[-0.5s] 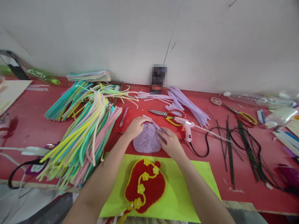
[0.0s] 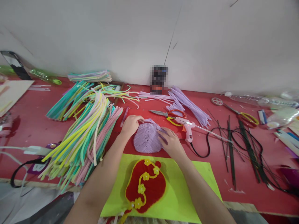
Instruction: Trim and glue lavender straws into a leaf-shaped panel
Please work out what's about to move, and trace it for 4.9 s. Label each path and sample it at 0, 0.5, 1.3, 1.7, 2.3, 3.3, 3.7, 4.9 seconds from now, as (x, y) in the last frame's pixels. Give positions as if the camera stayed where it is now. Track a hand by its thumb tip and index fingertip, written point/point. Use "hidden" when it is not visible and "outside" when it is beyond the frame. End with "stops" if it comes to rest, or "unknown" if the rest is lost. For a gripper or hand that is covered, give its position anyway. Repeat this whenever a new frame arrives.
left hand: (136, 122)/(145, 121) (135, 121)/(142, 121) (144, 121)/(145, 121) (144, 121)/(144, 121) (152, 128)/(156, 121) (152, 128)/(155, 121) unknown

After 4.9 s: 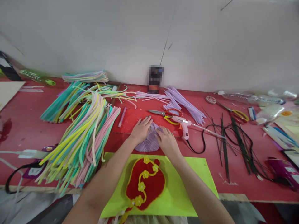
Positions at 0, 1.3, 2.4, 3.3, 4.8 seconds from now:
lavender leaf-shaped pipe cleaner panel: (149, 139) (148, 137) (154, 132) (156, 111) (173, 100)
left hand: (151, 127)/(154, 121) (139, 118)/(139, 124) (146, 116)/(149, 112) (146, 117)/(145, 115) (137, 88)/(136, 91)
right hand: (157, 135)/(155, 131) (160, 129)/(158, 127) (157, 125)/(161, 125) unknown

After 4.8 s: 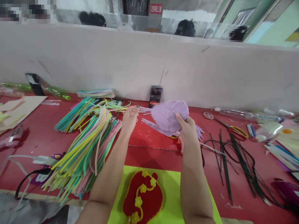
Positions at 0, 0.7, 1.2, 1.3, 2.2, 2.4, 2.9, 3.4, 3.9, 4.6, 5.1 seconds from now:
lavender leaf-shaped pipe cleaner panel: (169, 116) (172, 115) (173, 114) (173, 114) (171, 114) (170, 115) (169, 114) (163, 118) (150, 135) stops
pink hot glue gun: (181, 143) (181, 143) (181, 143) (181, 143) (181, 143) (181, 143) (181, 143) (181, 143) (181, 143) (181, 140) (196, 132)
left hand: (139, 106)/(138, 108) (156, 122)/(155, 122) (155, 120)/(155, 117) (155, 120)/(155, 117) (155, 121)/(155, 116) (156, 121)/(154, 114) (155, 120)/(153, 114) (148, 120)/(148, 118) (137, 138)/(137, 133) (136, 147)/(136, 148) (140, 144)/(141, 144)
right hand: (176, 114)/(173, 114) (179, 112)/(177, 111) (181, 111)/(178, 110) (181, 111)/(177, 110) (179, 110)/(176, 110) (178, 111)/(176, 109) (178, 111)/(174, 110) (172, 115)/(172, 113) (158, 131)/(159, 129) (183, 143)/(186, 144) (194, 140)/(197, 142)

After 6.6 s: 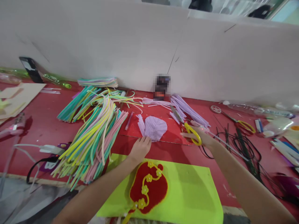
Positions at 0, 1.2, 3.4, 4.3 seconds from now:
small lavender pipe cleaner offcut: hidden hidden (150, 141) (141, 132)
left hand: (146, 144)/(151, 141) (141, 144)/(147, 139) (146, 146)/(150, 144) (141, 134)/(139, 133)

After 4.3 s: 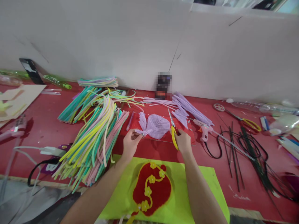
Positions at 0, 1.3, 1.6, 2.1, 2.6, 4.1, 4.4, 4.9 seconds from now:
scissors with yellow and red handles: (173, 129) (186, 127) (192, 127) (180, 128) (179, 128) (179, 129) (176, 128) (172, 128)
small lavender pipe cleaner offcut: (143, 132) (174, 109) (180, 113) hidden hidden hidden hidden hidden
left hand: (143, 134)/(140, 133) (172, 108)/(172, 109) (177, 112)/(176, 108) (139, 119)/(141, 115) (144, 124)/(140, 117) (152, 127)/(145, 116) (154, 126)/(150, 120) (146, 126)/(147, 120)
right hand: (172, 131)/(174, 136) (183, 126)/(184, 134) (187, 126)/(187, 134) (178, 129)/(179, 134) (177, 130)/(180, 135) (176, 129)/(176, 134) unknown

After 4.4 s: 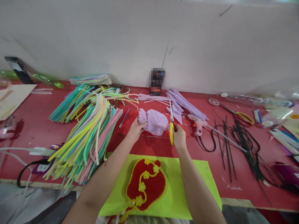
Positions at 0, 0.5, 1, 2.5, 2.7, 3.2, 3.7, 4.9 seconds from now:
scissors with yellow and red handles: (171, 124) (166, 123) (160, 125) (161, 125) (160, 125) (161, 125) (161, 124) (166, 122)
left hand: (148, 123)/(144, 116) (140, 123)/(141, 116) (143, 129)/(145, 125) (145, 128)/(147, 126) (144, 127)/(147, 125) (139, 121)/(138, 116) (142, 122)/(139, 116) (152, 126)/(150, 122)

